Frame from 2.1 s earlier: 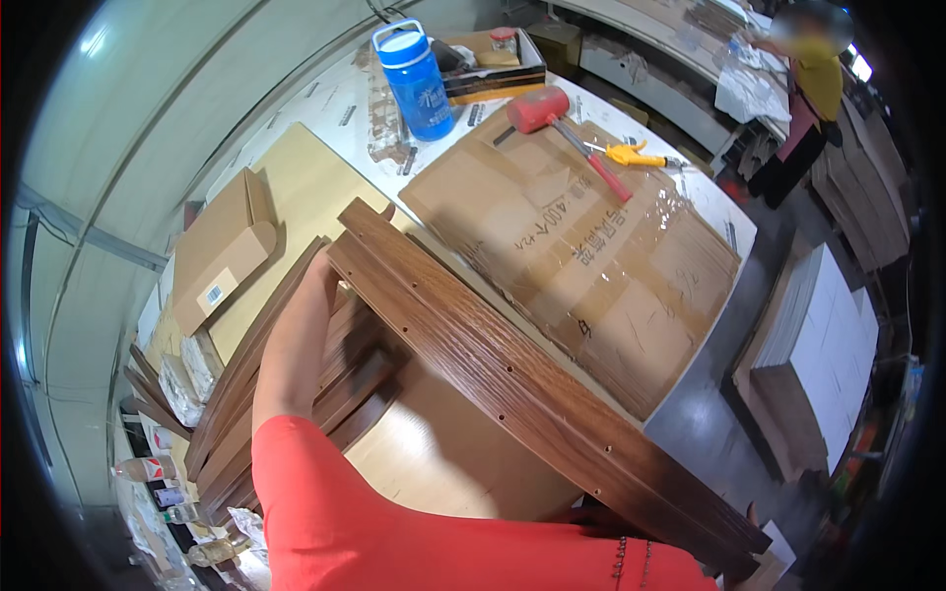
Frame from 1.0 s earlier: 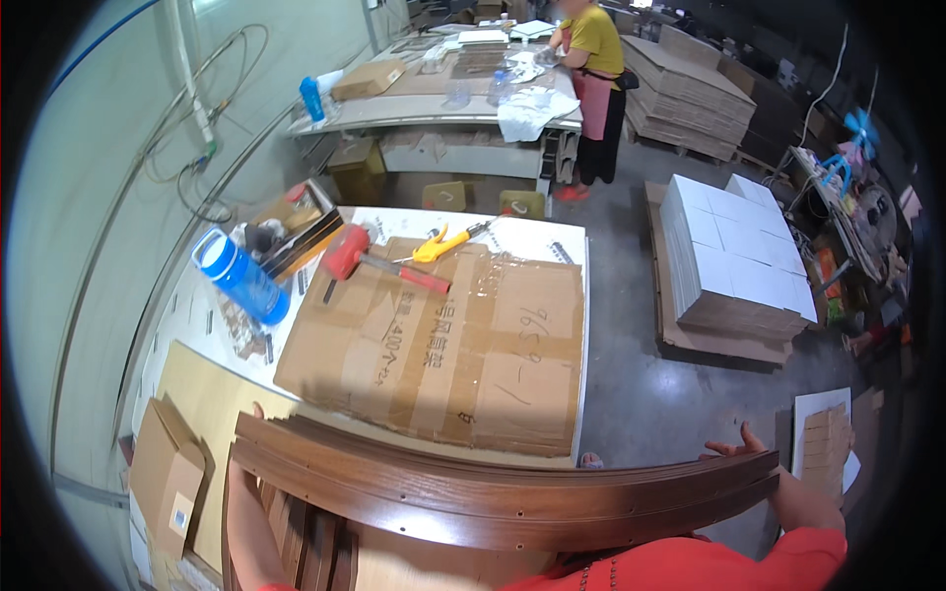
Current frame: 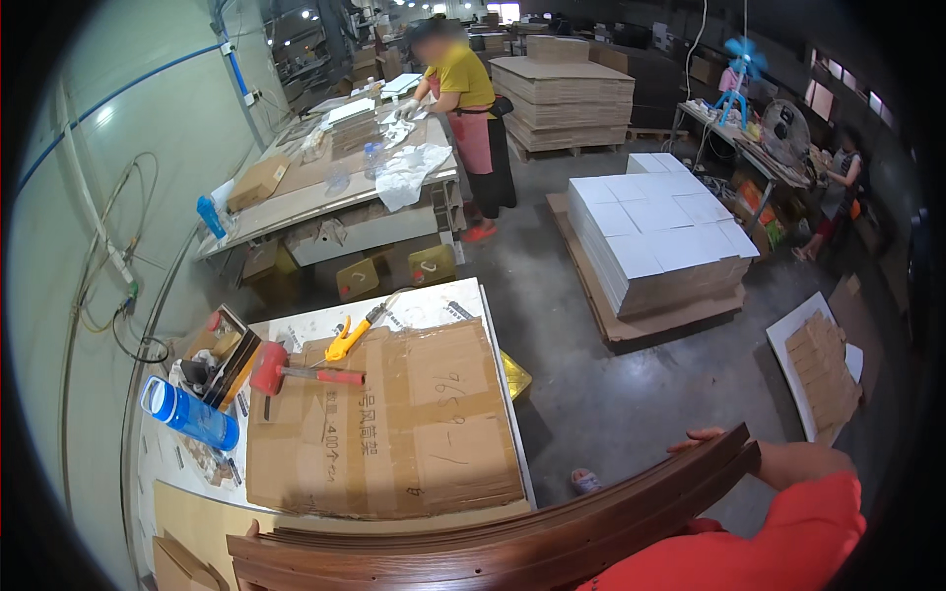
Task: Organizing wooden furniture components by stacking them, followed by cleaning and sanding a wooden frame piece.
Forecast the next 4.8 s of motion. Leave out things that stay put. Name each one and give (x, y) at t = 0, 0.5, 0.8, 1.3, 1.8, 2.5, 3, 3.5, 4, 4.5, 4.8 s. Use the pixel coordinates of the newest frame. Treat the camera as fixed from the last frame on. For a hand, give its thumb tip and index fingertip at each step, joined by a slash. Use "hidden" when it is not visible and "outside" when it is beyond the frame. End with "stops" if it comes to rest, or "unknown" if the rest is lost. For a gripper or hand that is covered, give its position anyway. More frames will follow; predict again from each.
bundle of brown wooden slats: (495, 556) (535, 553) (583, 543) (597, 538) (644, 532) (746, 563) (797, 583) (833, 545) hidden hidden hidden
left hand: (252, 472)/(270, 469) (279, 460)/(298, 454) (324, 408)/(345, 405) (362, 466)/(378, 472) (454, 408)/(470, 412) (762, 384)/(759, 395) (812, 408)/(806, 420) (857, 404)/(854, 412) unknown
right hand: (689, 432)/(671, 453) (718, 439)/(699, 452) (709, 450)/(690, 464) (731, 445)/(714, 449) (741, 482)/(730, 473) (785, 567)/(779, 563) unknown

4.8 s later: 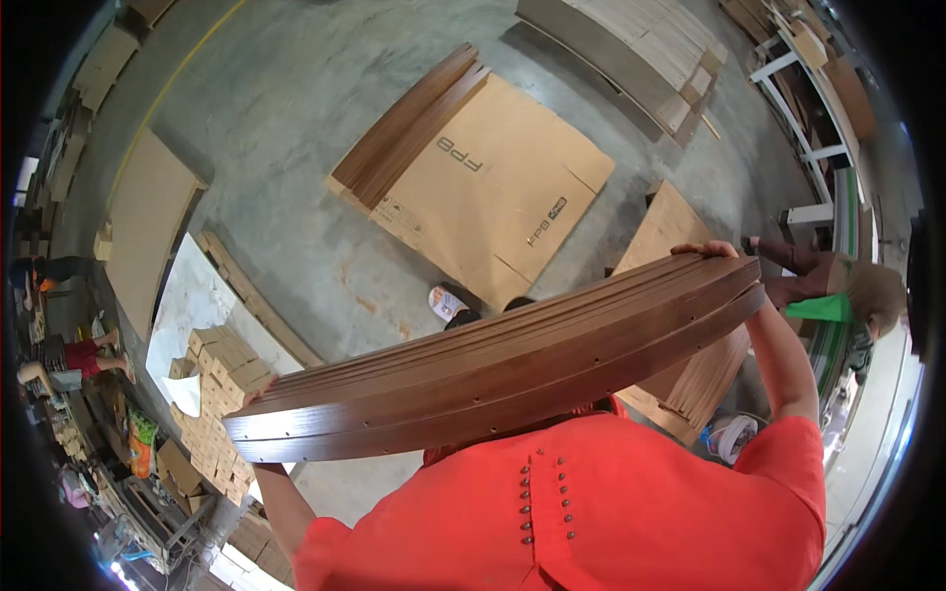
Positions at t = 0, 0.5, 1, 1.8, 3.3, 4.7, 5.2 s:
bundle of brown wooden slats: (480, 378) (466, 246) (479, 176) (456, 155) (446, 152) stops
left hand: (247, 402)/(257, 388) (261, 341)/(279, 332) (336, 290)/(342, 286) (365, 235)/(369, 229) (359, 245)/(363, 245) (362, 214)/(370, 217) (358, 216)/(364, 219)
right hand: (710, 250)/(686, 249) (615, 94)/(596, 108) (560, 49)/(550, 57) (509, 68)/(502, 75) (526, 45)/(520, 60) (515, 59)/(514, 66) (518, 54)/(518, 59)

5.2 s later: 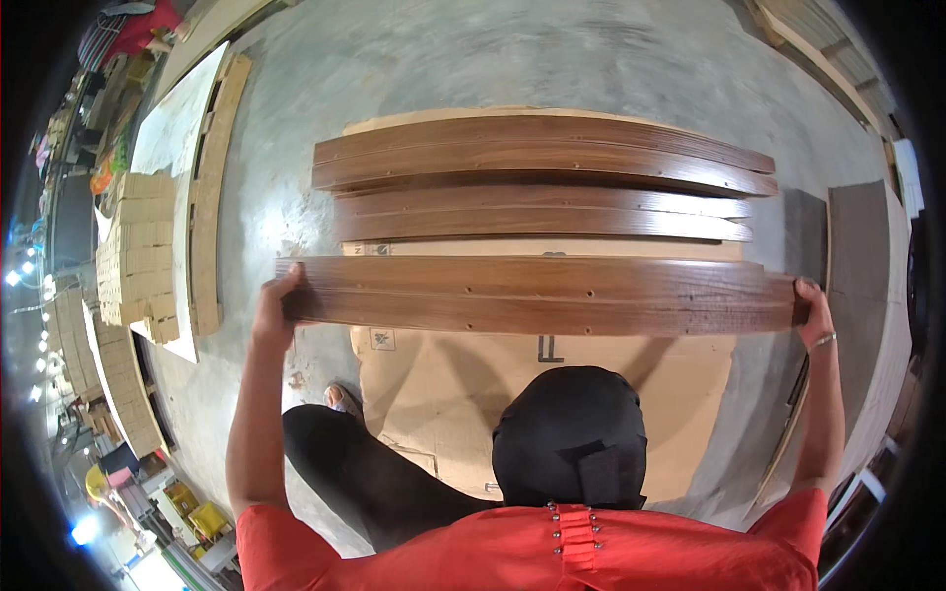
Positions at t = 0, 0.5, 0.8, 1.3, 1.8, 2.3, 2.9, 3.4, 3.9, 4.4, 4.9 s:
bundle of brown wooden slats: (540, 294) (532, 132) (530, 127) (528, 128) (531, 126) (537, 131) (545, 133) (530, 113) stops
small stack of brown wooden slats: hidden (559, 287) (559, 287) (559, 287) (559, 287) (559, 287) (559, 287) (539, 283) stops
left hand: (293, 266)/(308, 272) (265, 134)/(282, 152) (272, 125)/(283, 143) (271, 129)/(288, 150) (272, 129)/(292, 150) (274, 129)/(295, 148) (251, 140)/(277, 157) (340, 276)/(347, 287) (346, 267)/(355, 278) stops
right hand: (800, 281)/(789, 278) (786, 137)/(772, 152) (777, 128)/(766, 140) (775, 130)/(766, 144) (780, 133)/(769, 144) (783, 132)/(772, 142) (798, 136)/(781, 149) (752, 276)/(745, 269) (743, 274)/(742, 267) (739, 277)/(739, 270) (740, 292)/(740, 284)

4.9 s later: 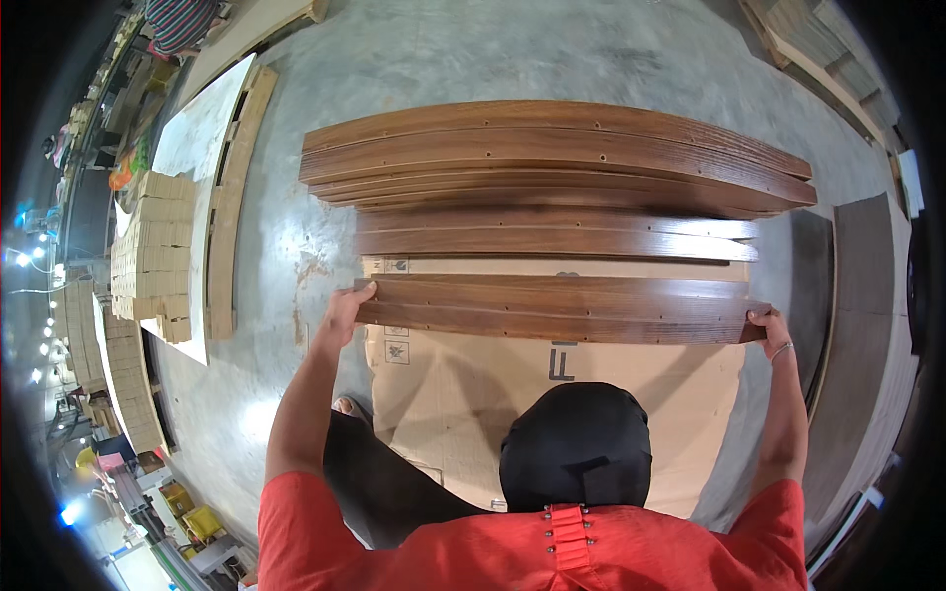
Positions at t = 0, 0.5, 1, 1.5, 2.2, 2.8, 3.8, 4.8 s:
small stack of brown wooden slats: (559, 307) (559, 294) (563, 295) (557, 296) (556, 303) (555, 298) (571, 216) (559, 215)
left hand: (372, 285)/(376, 290) (396, 192)/(398, 100) (409, 190)/(419, 110) (340, 276)/(338, 273) (378, 297)/(378, 294) (375, 290)/(380, 285) (335, 215)/(342, 216) (338, 216)/(338, 232)
right hand: (750, 314)/(750, 306) (752, 309)/(751, 300) (752, 314)/(752, 307) (754, 311)/(754, 305) (755, 311)/(754, 305) (754, 307)/(753, 298) (771, 232)/(769, 233) (766, 221)/(760, 230)

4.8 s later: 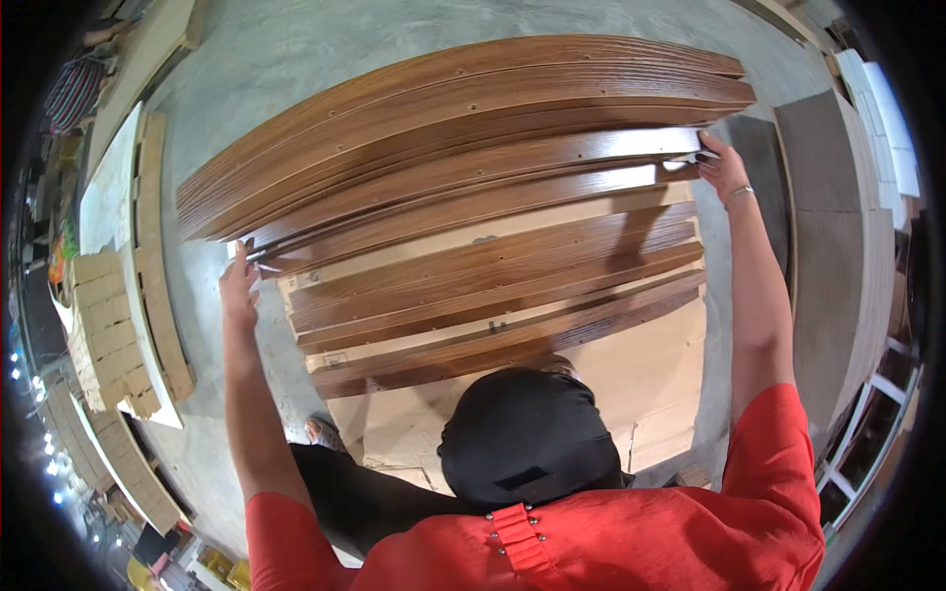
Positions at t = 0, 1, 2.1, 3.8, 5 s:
bunch of brown wooden slats: (495, 270) (490, 278) (490, 282) (470, 147) (456, 176)
left hand: (239, 245)/(248, 259) (317, 320)/(314, 319) (306, 315)/(305, 324) (281, 319)/(285, 324) (199, 274)/(193, 263)
right hand: (703, 132)/(698, 143) (689, 212)/(697, 200) (693, 224)/(700, 213) (726, 219)/(729, 218) (760, 182)/(770, 149)

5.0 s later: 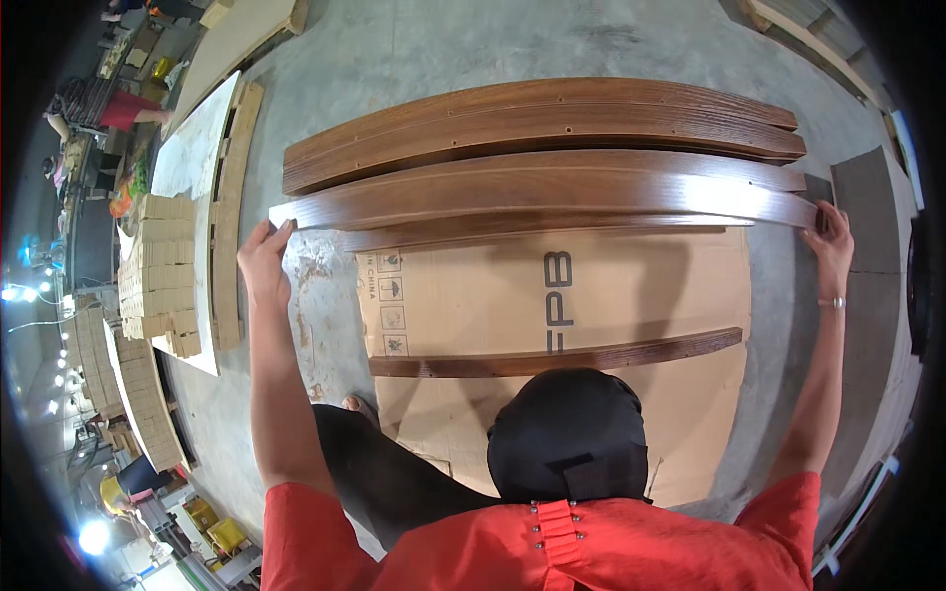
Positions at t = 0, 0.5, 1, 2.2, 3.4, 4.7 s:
bunch of brown wooden slats: (540, 192) (541, 188) (546, 199) (551, 159) stops
thin bunch of brown wooden slats: (556, 361) (556, 361) (556, 361) (557, 361) (552, 275) (578, 236)
left hand: (289, 227)/(284, 216) (270, 224)/(272, 219) (260, 218)/(265, 237) (391, 356)/(378, 360) (329, 291)/(322, 282) (341, 250)/(341, 250)
right hand: (805, 232)/(817, 201) (815, 216)/(824, 187) (815, 169)/(811, 187) (726, 325)/(736, 320) (750, 246)/(754, 240) (750, 236)/(749, 233)

